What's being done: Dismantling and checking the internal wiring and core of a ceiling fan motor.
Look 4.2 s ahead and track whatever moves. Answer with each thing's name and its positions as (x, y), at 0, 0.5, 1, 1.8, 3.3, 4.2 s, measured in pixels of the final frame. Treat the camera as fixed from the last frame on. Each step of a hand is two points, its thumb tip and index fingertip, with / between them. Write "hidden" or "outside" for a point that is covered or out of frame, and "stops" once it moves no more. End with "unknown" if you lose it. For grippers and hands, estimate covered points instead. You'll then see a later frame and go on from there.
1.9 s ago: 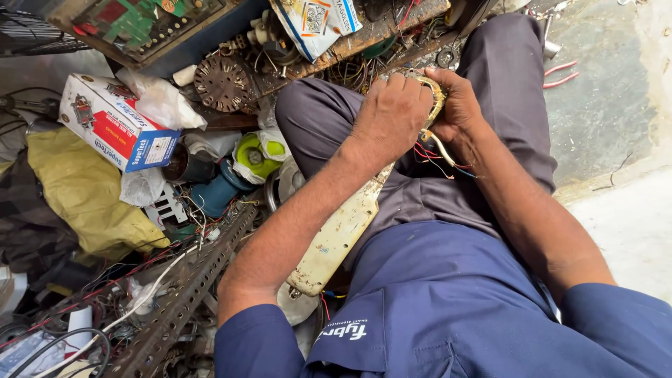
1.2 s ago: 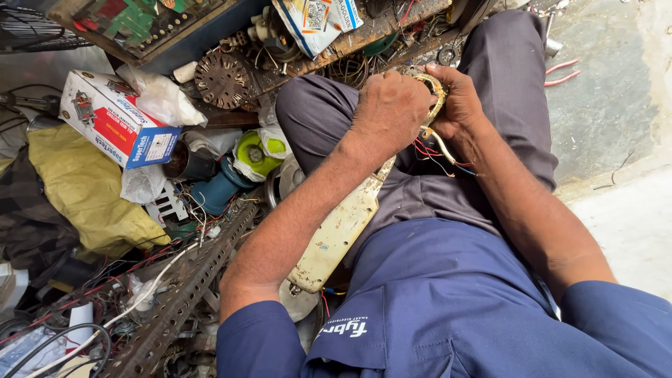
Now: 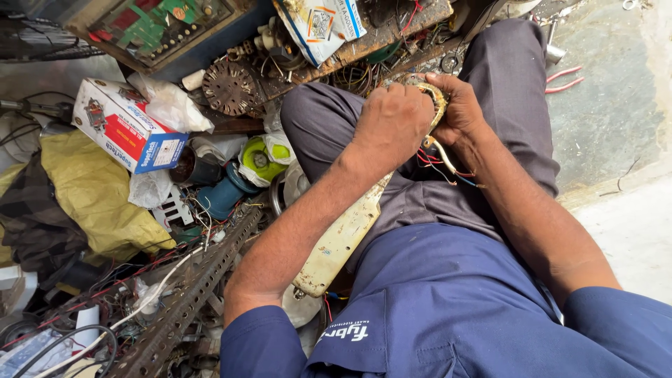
fan motor with cream plastic mounting arm and wires: (371, 200) (371, 198) (371, 198) (372, 198) (372, 193) (372, 183)
right hand: (431, 74)/(416, 79) (430, 75)/(415, 80) (429, 74)/(416, 79) (430, 75)/(418, 79) (431, 71)/(416, 74) (427, 58)/(408, 62)

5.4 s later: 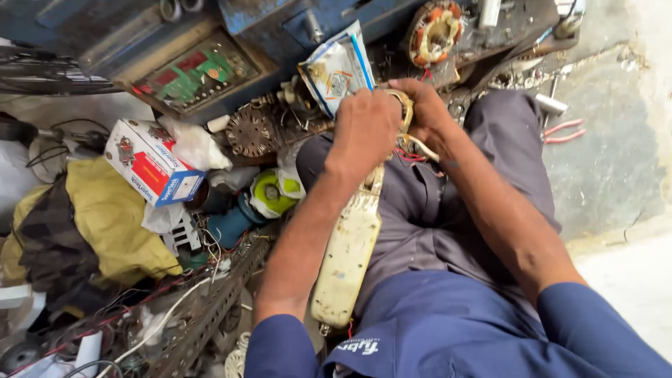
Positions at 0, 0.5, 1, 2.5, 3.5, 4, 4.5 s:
fan motor with cream plastic mounting arm and wires: (365, 200) (365, 198) (366, 199) (343, 217) (347, 218) (368, 224) (367, 226)
left hand: (392, 117)/(388, 120) (388, 110)/(386, 110) (394, 111)/(385, 113) (408, 138)/(409, 126) (407, 146)/(407, 139) (409, 155)/(406, 124) (408, 155)/(407, 120)
right hand: (393, 85)/(381, 92) (393, 83)/(387, 92) (393, 83)/(389, 92) (424, 110)/(414, 113) (425, 118)/(409, 123) (426, 125)/(417, 127) (425, 127)/(415, 130)

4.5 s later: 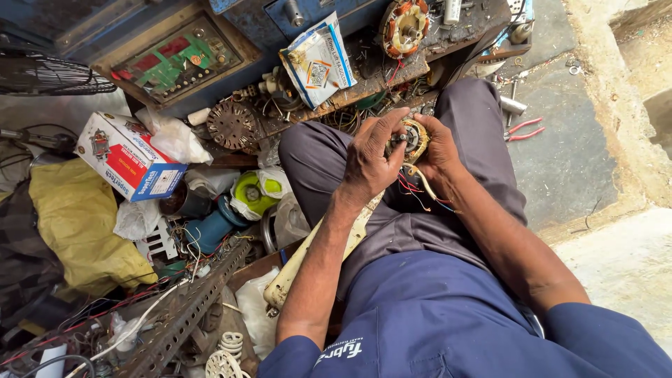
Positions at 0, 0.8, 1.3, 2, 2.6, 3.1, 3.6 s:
fan motor with cream plastic mounting arm and wires: (362, 217) (362, 217) (361, 222) (360, 215) (340, 212) (356, 216) (356, 212)
left hand: (405, 144)/(405, 108) (411, 154)/(406, 115) (417, 151)/(400, 132) (414, 157)/(411, 128) (416, 152)/(405, 135) (404, 155)/(411, 126) (407, 140)/(402, 138)

